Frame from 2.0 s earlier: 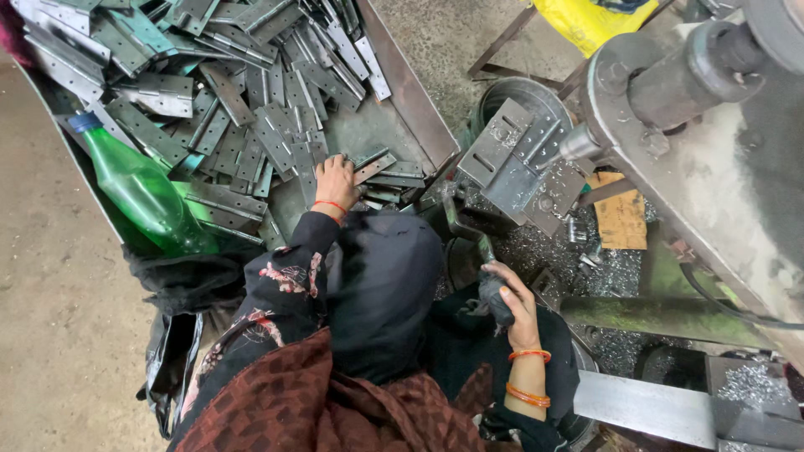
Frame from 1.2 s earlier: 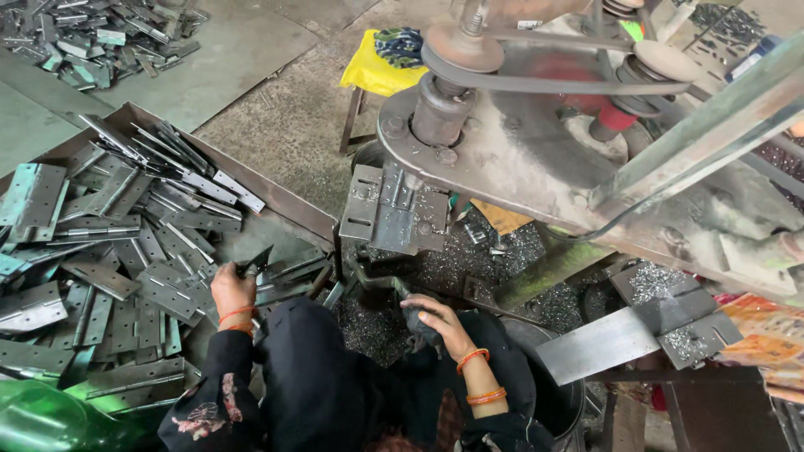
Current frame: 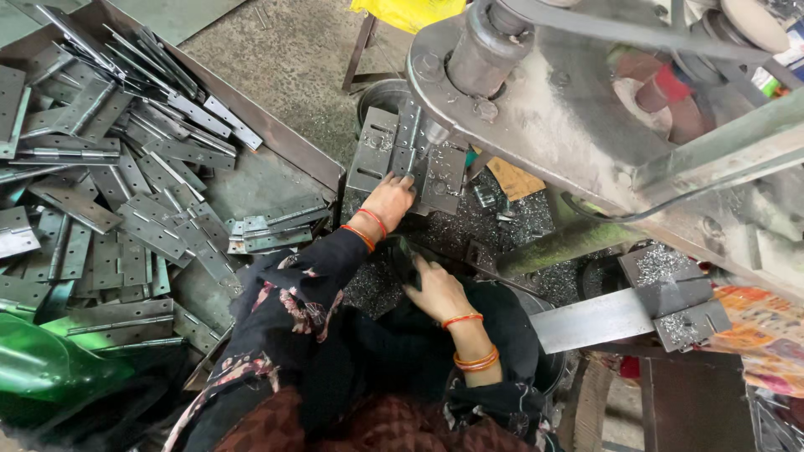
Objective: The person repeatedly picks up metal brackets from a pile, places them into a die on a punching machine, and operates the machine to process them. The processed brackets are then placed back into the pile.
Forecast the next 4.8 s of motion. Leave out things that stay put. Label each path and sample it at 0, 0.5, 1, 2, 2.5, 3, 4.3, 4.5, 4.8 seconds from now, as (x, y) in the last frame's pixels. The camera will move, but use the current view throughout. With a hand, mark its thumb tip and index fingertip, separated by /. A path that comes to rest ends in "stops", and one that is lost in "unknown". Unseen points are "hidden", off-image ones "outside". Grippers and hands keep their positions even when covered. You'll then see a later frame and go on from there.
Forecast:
steel hinge bracket: (411, 142) (414, 142) (412, 140) (414, 161) (412, 156) (419, 152) (416, 139) (407, 158) (401, 180)
machine lever with black grip: (403, 264) (408, 284) (411, 261) (411, 281) (411, 281) (419, 267) (408, 273) stops
left hand: (401, 203)/(409, 193) (402, 207)/(412, 199) (404, 211)/(403, 191) (404, 189)/(400, 182) (405, 188)/(399, 180) (415, 181)/(408, 177) (413, 174)/(402, 168) (405, 203)/(395, 193) (391, 217)/(391, 208)
right hand: (409, 289)/(419, 253) (402, 307)/(419, 277) (414, 283)/(431, 258) (405, 304)/(423, 280) (406, 301)/(423, 270) (418, 289)/(430, 265) (408, 297)/(421, 272) (406, 288)/(421, 264) (405, 290)/(421, 267)

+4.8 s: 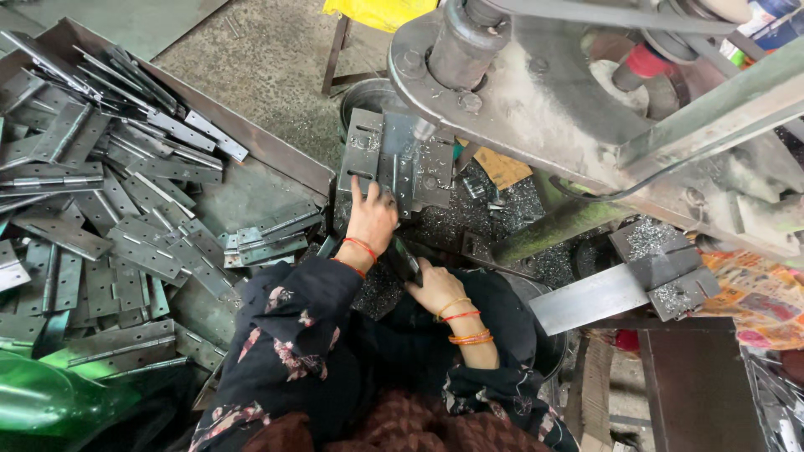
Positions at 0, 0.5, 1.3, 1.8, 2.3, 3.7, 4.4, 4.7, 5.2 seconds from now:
steel hinge bracket: (394, 178) (403, 178) (391, 186) (399, 179) (401, 173) (402, 145) (398, 139) stops
machine lever with black grip: (406, 264) (433, 288) (427, 267) (424, 253) (408, 289) (414, 281) (412, 282) (436, 282) (424, 279)
left hand: (388, 215)/(386, 206) (388, 191)/(390, 179) (378, 193)/(378, 176) (397, 213)/(390, 194) (393, 200)/(390, 192) (409, 186)/(401, 178) (405, 177)/(393, 161) (324, 201)/(317, 181) (314, 235)/(306, 218)
right hand: (407, 285)/(421, 261) (425, 253)/(435, 233) (405, 230)/(400, 212) (417, 254)/(420, 232) (402, 308)/(418, 281) (409, 297)/(424, 270) (407, 299)/(421, 273) (437, 281)/(428, 256) (428, 280)/(416, 252)

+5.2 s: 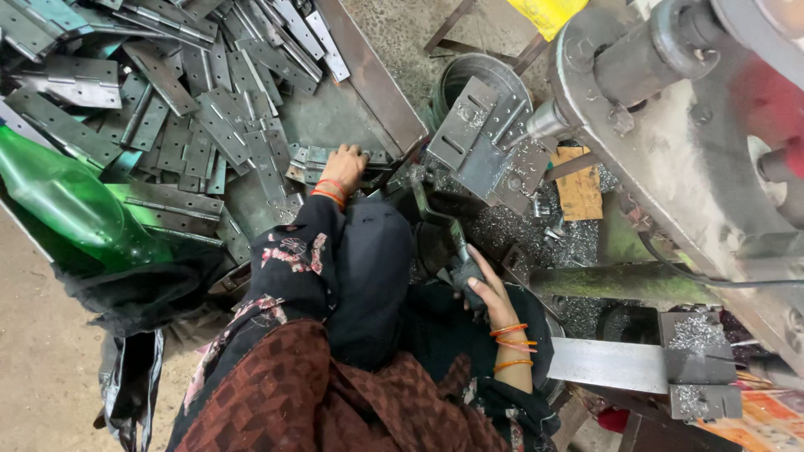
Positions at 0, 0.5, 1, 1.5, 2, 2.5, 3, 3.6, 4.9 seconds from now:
steel hinge bracket: (352, 158) (369, 122) (486, 164) (501, 136) (504, 138) (495, 148) (494, 152) (497, 146) (501, 140)
machine lever with black grip: (467, 277) (466, 284) (469, 285) (449, 265) (450, 271) (451, 272) (450, 271) (442, 275) (439, 277)
left hand: (366, 182)/(365, 162) (357, 117)/(355, 101) (456, 230)/(469, 195) (462, 195)/(482, 187) (469, 191)/(465, 178) (483, 177)/(475, 166) (478, 182)/(473, 176) (480, 178)/(475, 171) (485, 175)/(479, 165)
right hand: (473, 282)/(469, 247) (469, 286)/(463, 252) (469, 287)/(466, 256) (440, 291)/(465, 252) (440, 289)/(463, 264) (436, 286)/(456, 269) (437, 282)/(455, 264) (430, 287)/(453, 269) (428, 287)/(450, 270)

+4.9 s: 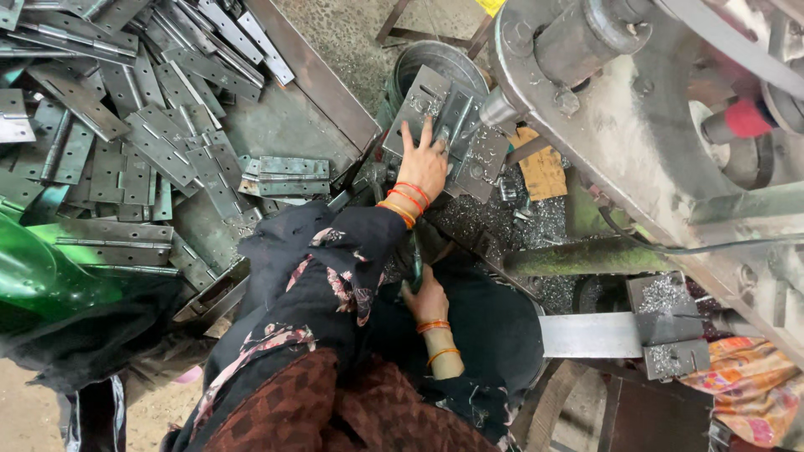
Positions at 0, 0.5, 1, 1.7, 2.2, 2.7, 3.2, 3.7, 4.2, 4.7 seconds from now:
steel hinge bracket: (457, 126) (457, 122) (461, 118) (442, 151) (445, 166) (476, 172) (450, 154) (452, 143) (446, 139) (449, 130)
machine lever with black grip: (413, 269) (427, 255) (411, 271) (423, 247) (439, 243) (443, 284) (427, 275) (413, 267) (427, 258) (411, 265)
left hand: (448, 162)/(440, 153) (446, 160)/(435, 148) (442, 153)/(437, 140) (417, 188)/(419, 175) (428, 171)/(424, 159) (434, 152)/(437, 140) (430, 197)/(429, 165) (424, 176)/(435, 158) (432, 172)/(425, 163) (435, 165)/(428, 155)
right hand: (403, 280)/(424, 260) (420, 269)/(438, 246) (400, 284)/(421, 264) (416, 264)/(433, 246) (427, 255)/(444, 236) (483, 197)/(491, 190) (436, 211)/(443, 180) (401, 285)/(427, 254) (420, 273)/(437, 250) (403, 279)/(422, 261)

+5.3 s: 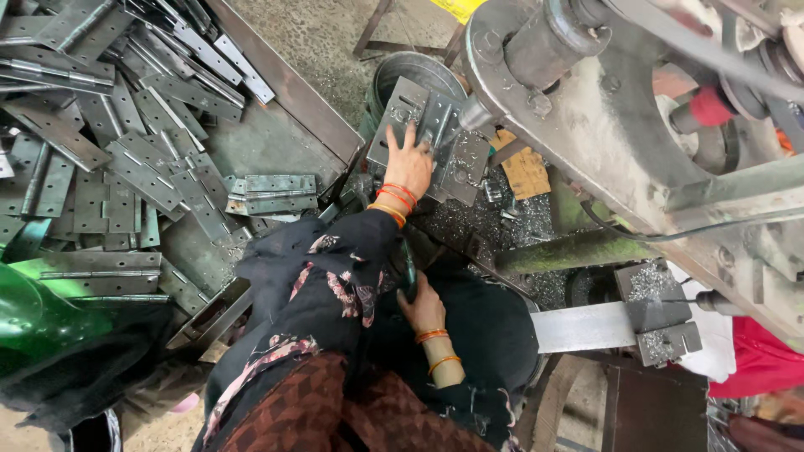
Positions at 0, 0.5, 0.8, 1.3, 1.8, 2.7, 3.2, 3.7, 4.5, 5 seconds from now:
steel hinge bracket: (441, 128) (447, 117) (449, 113) (446, 113) (446, 113) (446, 113) hidden hidden hidden hidden
steel hinge bracket: (280, 186) (280, 186) (280, 186) (280, 186) (287, 178) (280, 198) (437, 156) (437, 147) (441, 133) (440, 136)
machine lever with black grip: (407, 276) (426, 259) (410, 271) (434, 273) (440, 275) (438, 276) (436, 266) (435, 264) (417, 269) (412, 273)
left hand: (433, 164)/(425, 156) (432, 162)/(424, 150) (433, 156)/(427, 148) (332, 167)/(327, 142) (296, 204)/(298, 186) (272, 191)/(268, 185) (432, 199)/(431, 170) (417, 185)/(416, 176) (425, 180)/(420, 168) (425, 165)/(424, 158)
right hand: (398, 290)/(418, 267) (419, 275)/(435, 252) (399, 283)/(417, 264) (439, 271)/(434, 246) (443, 271)/(438, 239) (438, 274)/(432, 243) (438, 275)/(433, 243) (429, 280)/(433, 245) (405, 285)/(427, 257) (401, 289)/(419, 271)

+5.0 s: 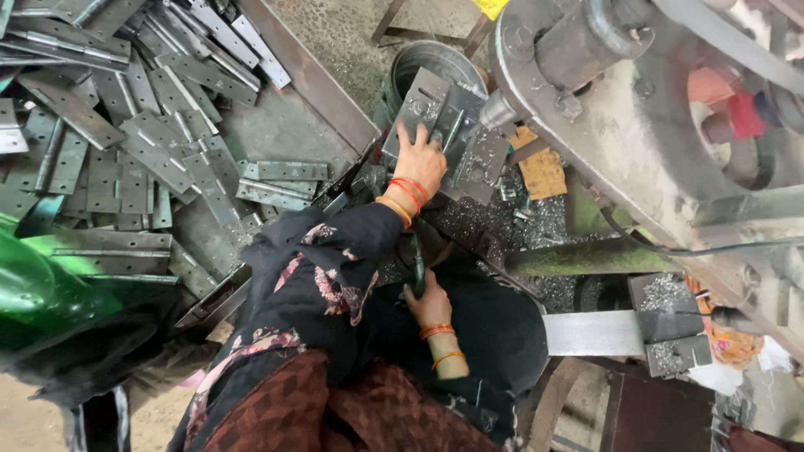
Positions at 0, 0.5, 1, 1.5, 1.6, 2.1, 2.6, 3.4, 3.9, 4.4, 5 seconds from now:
steel hinge bracket: (451, 134) (452, 128) (459, 121) (465, 102) (468, 103) (443, 158) (442, 171) (444, 160) (441, 150) (446, 143) (447, 135)
machine lever with black grip: (416, 272) (424, 262) (432, 256) (417, 266) (416, 265) (427, 257) (430, 256) (443, 282) (437, 245) (417, 266) (416, 271)
left hand: (434, 163)/(432, 154) (439, 155)/(436, 148) (445, 163)/(437, 150) (449, 142)/(443, 130) (447, 139)/(441, 130) (421, 198)/(412, 194) (434, 187)/(432, 181) (418, 153)/(422, 123) (429, 188)/(426, 162) (426, 172)/(425, 161) (432, 161)/(427, 151)
right hand: (404, 287)/(422, 270) (416, 281)/(434, 255) (424, 275)/(441, 252) (405, 281)/(424, 266) (409, 280)/(428, 263) (417, 271)/(434, 252) (422, 268)/(437, 245) (440, 210)/(442, 186) (430, 257)/(446, 232) (407, 282)/(425, 265) (402, 283)/(420, 267)

